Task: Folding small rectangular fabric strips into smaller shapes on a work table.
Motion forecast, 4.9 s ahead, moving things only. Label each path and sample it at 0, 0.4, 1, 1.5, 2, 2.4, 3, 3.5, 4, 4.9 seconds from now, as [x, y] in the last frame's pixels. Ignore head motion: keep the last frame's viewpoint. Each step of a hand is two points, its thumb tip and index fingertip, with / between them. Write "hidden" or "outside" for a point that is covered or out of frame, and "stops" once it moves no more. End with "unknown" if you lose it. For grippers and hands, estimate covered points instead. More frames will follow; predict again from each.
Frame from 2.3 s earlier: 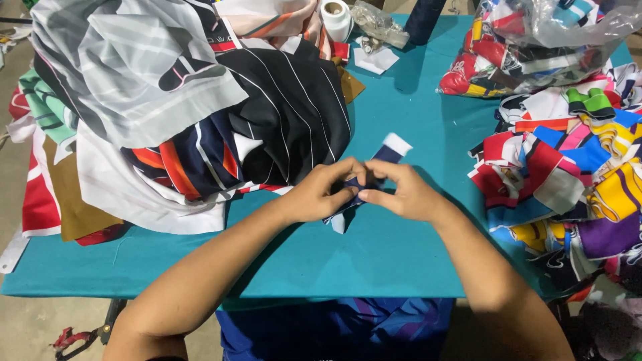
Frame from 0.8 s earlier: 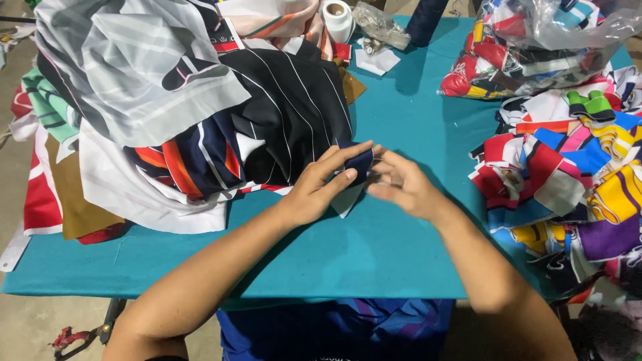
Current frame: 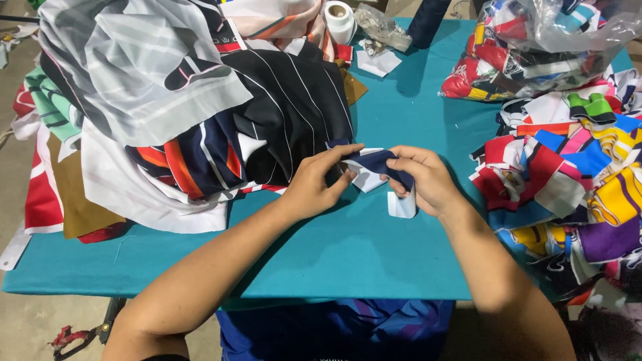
navy fabric strip with white ends: [377, 167] [378, 171] [358, 171] [366, 174] [355, 168] [350, 170] [359, 151] [363, 155] [369, 183] [368, 187]
left hand: [353, 171]/[364, 143] [350, 173]/[354, 148] [327, 158]/[341, 147] [336, 163]/[347, 152] [337, 157]/[348, 160] [333, 155]/[355, 139] [319, 143]/[336, 121] [333, 159]/[338, 115] [369, 189]/[370, 177] [363, 183]/[356, 185]
right hand: [388, 163]/[379, 160] [384, 163]/[370, 160] [371, 187]/[365, 187] [385, 200]/[377, 188] [367, 181]/[363, 180] [365, 183]/[368, 187] [388, 155]/[393, 159] [391, 153]/[400, 166] [374, 183]/[375, 195] [368, 184]/[372, 191]

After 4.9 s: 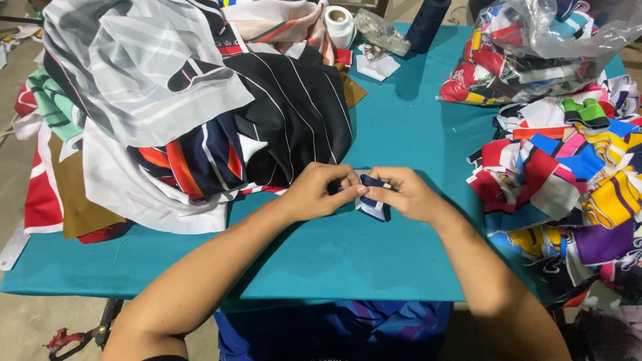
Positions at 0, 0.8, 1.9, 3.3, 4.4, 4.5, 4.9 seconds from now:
navy fabric strip with white ends: [369, 193] [366, 193] [377, 189] [366, 194] [364, 179] stops
left hand: [364, 189]/[357, 191] [353, 183]/[359, 184] [353, 177]/[369, 180] [356, 193]/[352, 189] [350, 179]/[352, 183] [352, 175]/[349, 181] [353, 172]/[356, 177]
right hand: [368, 190]/[373, 197] [369, 194]/[367, 196] [378, 179]/[383, 193] [372, 189]/[367, 202] [378, 175]/[372, 173] [378, 173]/[373, 173] [382, 168]/[376, 167]

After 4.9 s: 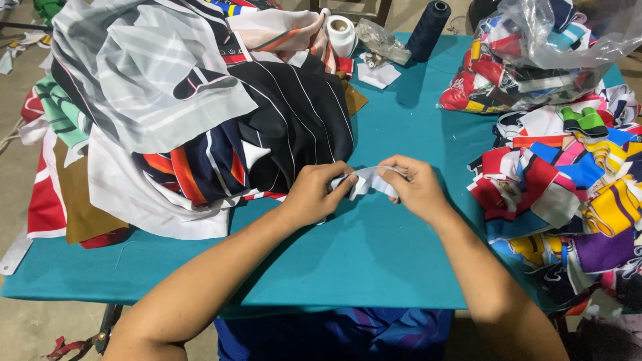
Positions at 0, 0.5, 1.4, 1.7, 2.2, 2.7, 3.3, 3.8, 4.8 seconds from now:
navy fabric strip with white ends: [366, 179] [370, 172] [364, 178] [365, 179] [365, 188] [384, 162] [417, 174] [391, 169] [399, 174]
left hand: [353, 176]/[356, 182] [353, 177]/[358, 178] [350, 173]/[359, 181] [350, 179]/[369, 178] [363, 184]/[372, 167] [340, 171]/[353, 163] [370, 211]/[358, 215] [363, 191]/[353, 196] [355, 198]/[360, 179]
right hand: [382, 173]/[376, 171] [394, 161]/[391, 158] [381, 171]/[377, 166] [378, 172]/[376, 166] [372, 183]/[366, 183] [427, 149]/[423, 146] [479, 130]/[477, 130] [441, 138]/[436, 137] [455, 139]/[451, 136]

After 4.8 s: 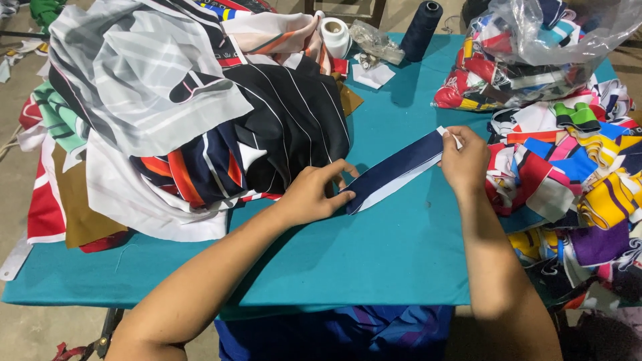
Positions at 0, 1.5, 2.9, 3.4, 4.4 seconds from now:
navy fabric strip with white ends: [394, 170] [400, 171] [378, 186] [382, 177] [376, 178]
left hand: [351, 195]/[355, 176] [352, 208]/[350, 205] [346, 199]/[361, 189] [344, 198]/[348, 193] [351, 203]/[353, 198]
right hand: [449, 136]/[446, 132] [455, 138]/[455, 125] [396, 161]/[396, 155] [362, 205]/[365, 195] [365, 203]/[364, 205]

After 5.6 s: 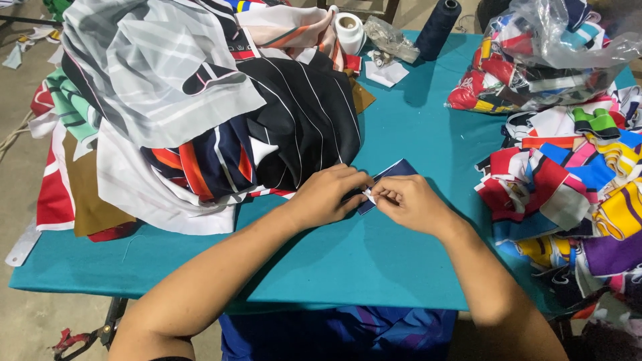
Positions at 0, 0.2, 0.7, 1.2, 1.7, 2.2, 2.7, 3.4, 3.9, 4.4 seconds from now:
left hand: [363, 199]/[364, 192] [362, 195]/[361, 194] [351, 194]/[369, 168] [361, 200]/[361, 195] [356, 201]/[371, 168] [359, 183]/[364, 177] [355, 176]/[359, 163] [355, 173]/[349, 163] [356, 169]/[353, 162] [354, 170]/[358, 161]
right hand: [380, 196]/[376, 203] [376, 196]/[374, 201] [377, 187]/[375, 189] [398, 169]/[412, 150] [391, 171]/[391, 166] [405, 160]/[406, 152] [391, 177]/[385, 170] [396, 175]/[390, 175] [395, 181]/[389, 178] [394, 181]/[389, 178]

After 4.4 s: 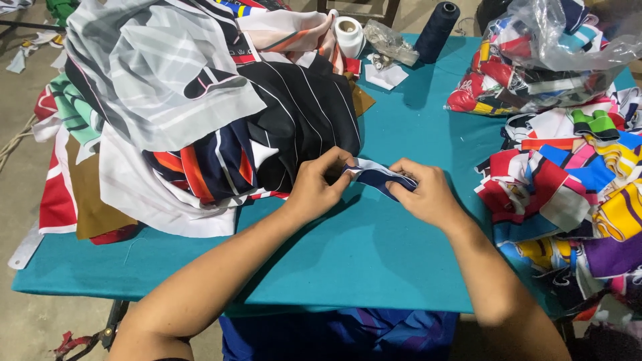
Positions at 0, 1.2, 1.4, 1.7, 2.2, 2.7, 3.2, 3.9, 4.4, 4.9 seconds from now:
left hand: [353, 173]/[357, 164] [349, 169]/[350, 159] [351, 168]/[353, 161] [352, 172]/[356, 164] [353, 170]/[361, 168] [354, 173]/[359, 169] [352, 173]/[357, 167] [346, 182]/[364, 179] [339, 177]/[357, 171] [340, 178]/[356, 174]
right hand: [393, 183]/[388, 181] [382, 200]/[372, 193] [381, 198]/[372, 192] [380, 199]/[374, 193] [382, 199]/[372, 192] [384, 197]/[374, 190] [392, 188]/[383, 181] [376, 192]/[369, 162] [381, 187]/[378, 184] [381, 193]/[378, 191]

